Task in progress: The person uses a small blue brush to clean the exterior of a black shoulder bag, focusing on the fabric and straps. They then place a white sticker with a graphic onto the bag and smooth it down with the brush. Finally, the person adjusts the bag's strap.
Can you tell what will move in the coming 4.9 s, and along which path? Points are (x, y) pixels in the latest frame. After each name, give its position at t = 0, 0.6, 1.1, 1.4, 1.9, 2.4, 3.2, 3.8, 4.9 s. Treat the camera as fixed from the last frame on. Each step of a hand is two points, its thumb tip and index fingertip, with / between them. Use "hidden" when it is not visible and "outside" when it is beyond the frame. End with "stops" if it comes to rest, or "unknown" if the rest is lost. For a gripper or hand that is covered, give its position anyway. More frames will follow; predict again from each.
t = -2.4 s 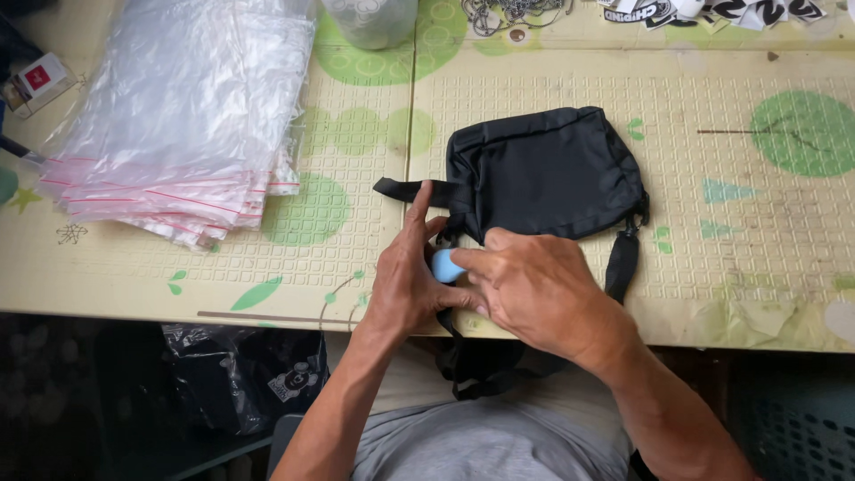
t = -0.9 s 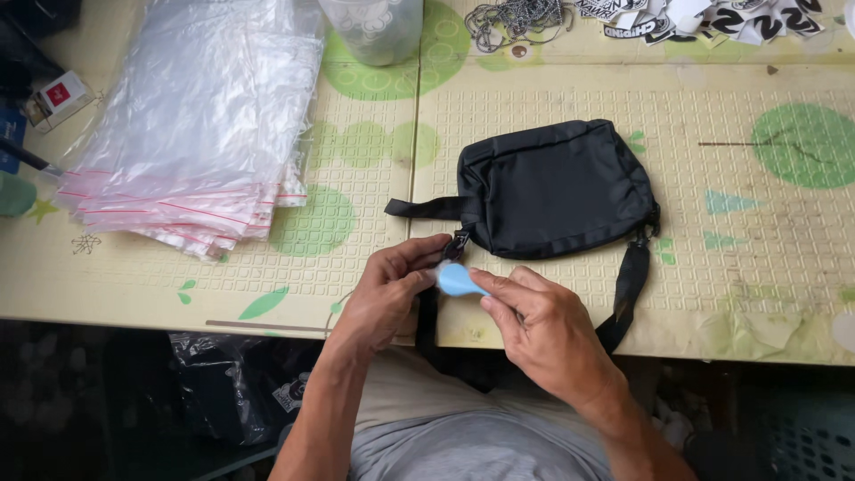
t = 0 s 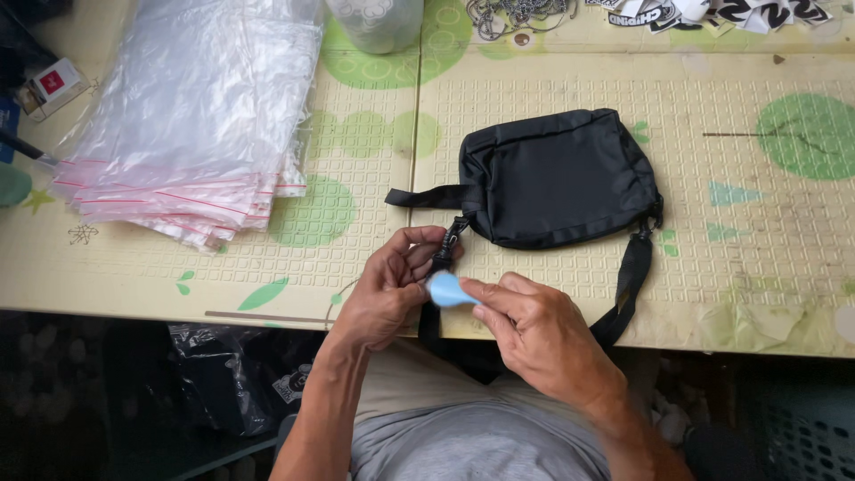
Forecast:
small blue brush: (462, 293) (493, 262) (482, 286) (498, 216) (503, 169) (529, 166) (523, 137) (539, 114) (514, 121)
left hand: (446, 288)/(443, 239) (454, 248)/(452, 223) (435, 236)/(446, 223) (433, 239)/(455, 219) (479, 206)/(436, 177) (466, 201)/(471, 202) (491, 235)/(492, 233) (496, 169)/(473, 160) (474, 124)/(477, 114)
right hand: (475, 311)/(460, 277) (504, 282)/(498, 250) (495, 291)/(471, 271) (515, 222)/(493, 205) (513, 183)/(499, 165) (536, 183)/(532, 151) (537, 155)/(520, 133) (533, 133)/(547, 113) (519, 136)/(516, 112)

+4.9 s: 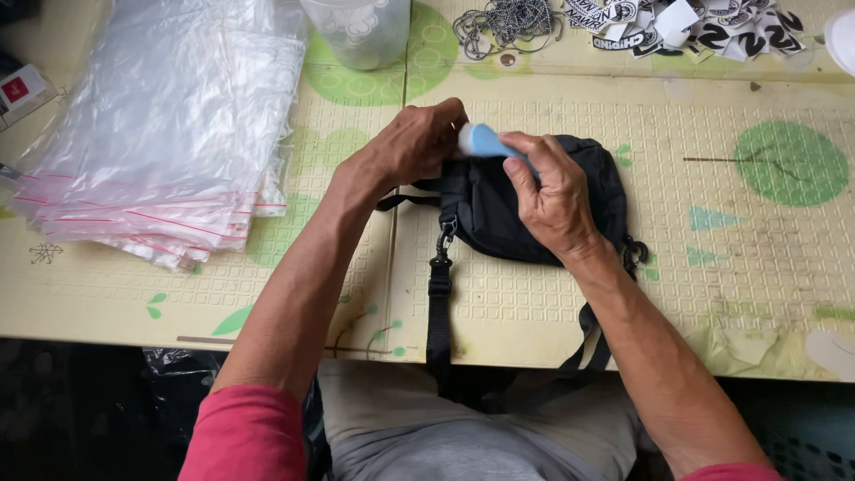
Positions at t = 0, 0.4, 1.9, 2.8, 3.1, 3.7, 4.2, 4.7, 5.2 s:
small blue brush: (497, 146) (466, 275) (493, 200) (455, 156) (452, 161) (626, 134) (622, 155) (609, 310) (619, 231)
left hand: (457, 145)/(460, 135) (457, 153)/(461, 136) (500, 262)/(483, 229) (502, 254)/(479, 225) (500, 257)/(482, 232) (510, 257)/(482, 221) (511, 255)/(479, 212) stops
right hand: (502, 161)/(498, 137) (480, 263)/(459, 263) (509, 210)/(493, 195) (469, 165)/(462, 159) (466, 180)/(458, 175) (636, 147)/(625, 132) (628, 170)/(628, 144) (633, 310)/(593, 299) (640, 247)/(619, 225)

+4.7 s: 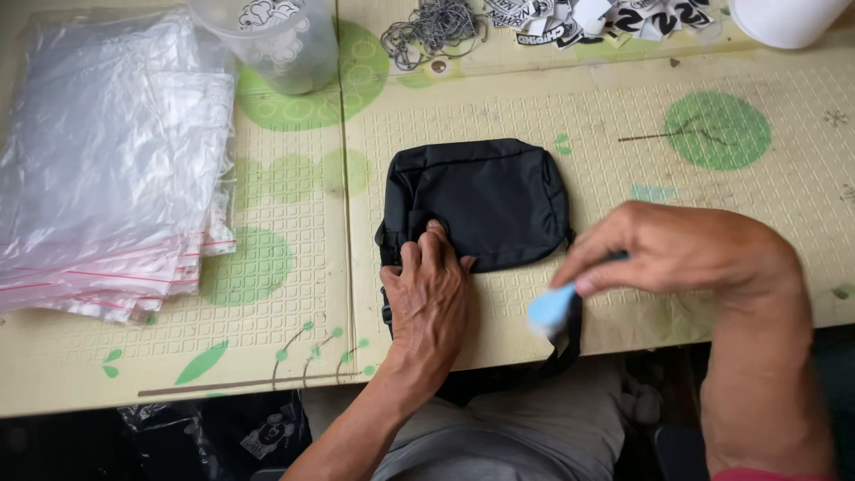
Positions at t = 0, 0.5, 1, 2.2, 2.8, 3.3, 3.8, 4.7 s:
small blue brush: (560, 299) (561, 220) (582, 257) (444, 261) (678, 261) (661, 244) (669, 226) (420, 287)
black shoulder bag with white graphic patch: (477, 206) (474, 207) (480, 206) (480, 203) (477, 205) (520, 195) (474, 213) (453, 206)
left hand: (468, 258)/(429, 220) (466, 258)/(428, 222) (467, 260)/(434, 225) (462, 209)/(459, 222) (577, 225)/(561, 207) (629, 239)/(616, 198) (388, 238)/(378, 217) (366, 251)/(359, 233)
right hand: (581, 296)/(543, 290) (582, 233)/(561, 214) (598, 276)/(593, 246) (463, 300)/(449, 268) (675, 297)/(691, 258) (666, 276)/(671, 245) (662, 260)/(675, 226) (438, 273)/(414, 285)

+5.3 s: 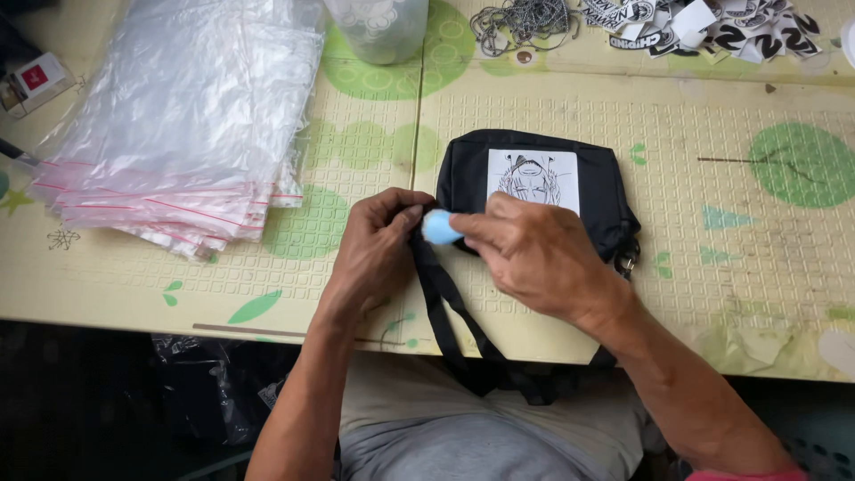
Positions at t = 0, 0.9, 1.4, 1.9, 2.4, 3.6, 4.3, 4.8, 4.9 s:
small blue brush: (448, 228) (418, 303) (498, 253) (500, 152) (556, 160) (562, 281) (513, 179) (555, 249) (625, 243)
left hand: (422, 207)/(434, 198) (415, 212)/(420, 194) (436, 212)/(440, 208) (447, 224)/(438, 210) (486, 243)/(448, 199) (504, 264)/(451, 196) (502, 269)/(449, 194) (495, 269)/(448, 202) (497, 267)/(450, 206)
right hand: (470, 234)/(451, 223) (431, 291)/(409, 285) (516, 255)/(500, 253) (521, 162)/(495, 145) (570, 181)/(559, 163) (580, 278)/(552, 275) (533, 188)/(515, 173) (573, 258)/(557, 254) (652, 258)/(628, 245)

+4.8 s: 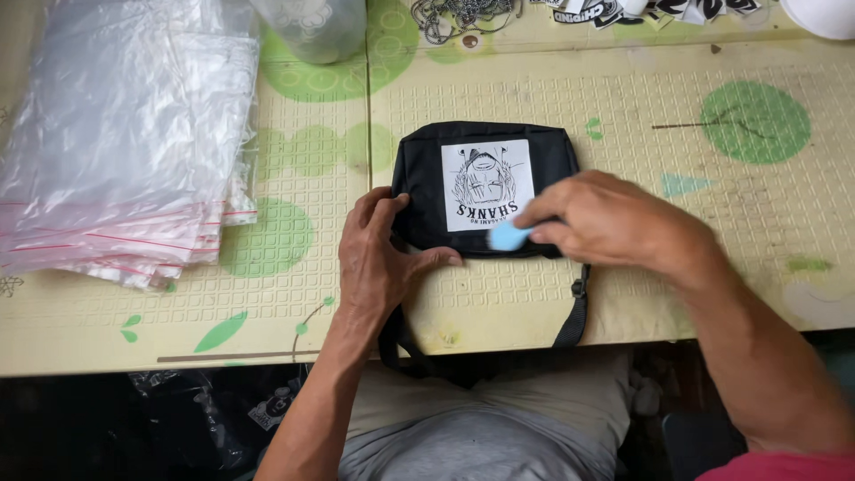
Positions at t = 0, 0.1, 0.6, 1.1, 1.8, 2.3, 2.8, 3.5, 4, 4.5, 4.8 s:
small blue brush: (516, 235) (585, 221) (568, 244) (509, 240) (660, 271) (609, 154) (449, 139) (522, 111) (427, 158) (469, 117) (465, 106)
black shoulder bag with white graphic patch: (488, 190) (491, 189) (495, 190) (497, 192) (499, 207) (497, 205) (492, 208) (487, 199) stops
left hand: (460, 262)/(405, 199) (461, 260)/(407, 203) (443, 236)/(411, 210) (421, 218)/(406, 213) (495, 292)/(475, 199) (560, 259)/(534, 221) (559, 254)/(512, 210) (422, 154)/(430, 131) (484, 204)/(463, 177) (486, 196)/(459, 177) (486, 195)/(448, 164)
right hand: (533, 243)/(519, 240) (612, 234)/(589, 222) (586, 269)/(572, 228) (531, 272)/(514, 250) (672, 294)/(654, 258) (617, 173)/(610, 150) (472, 141)/(457, 140) (531, 133)/(527, 100) (454, 164)/(427, 146) (487, 120)/(474, 113) (478, 114)/(469, 114)

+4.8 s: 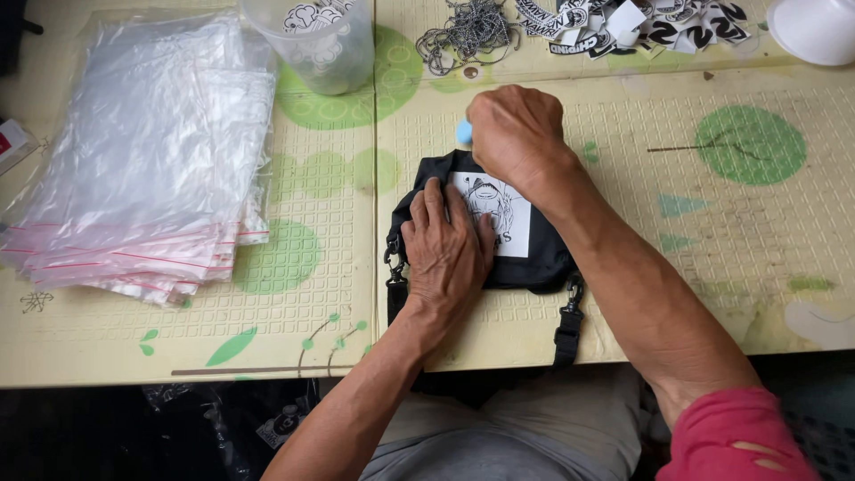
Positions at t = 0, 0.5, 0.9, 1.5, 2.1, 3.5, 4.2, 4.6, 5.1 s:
small blue brush: (466, 132) (586, 145) (619, 295) (590, 322) (587, 273) (634, 319) (645, 200) (672, 182) (688, 190)
left hand: (485, 216)/(449, 187) (510, 212)/(437, 172) (511, 214)/(436, 172) (544, 284)/(544, 245) (547, 231)/(537, 231) (562, 263)/(553, 253) (560, 255)/(559, 241) (577, 264)/(564, 250) (587, 213)/(569, 207)
right hand: (478, 139)/(470, 140) (610, 152)/(593, 152) (648, 295)/(613, 288) (619, 313)/(584, 296) (603, 297)/(593, 260) (662, 334)/(633, 310) (624, 224)/(635, 222) (655, 197)/(677, 208) (670, 199)/(700, 203)

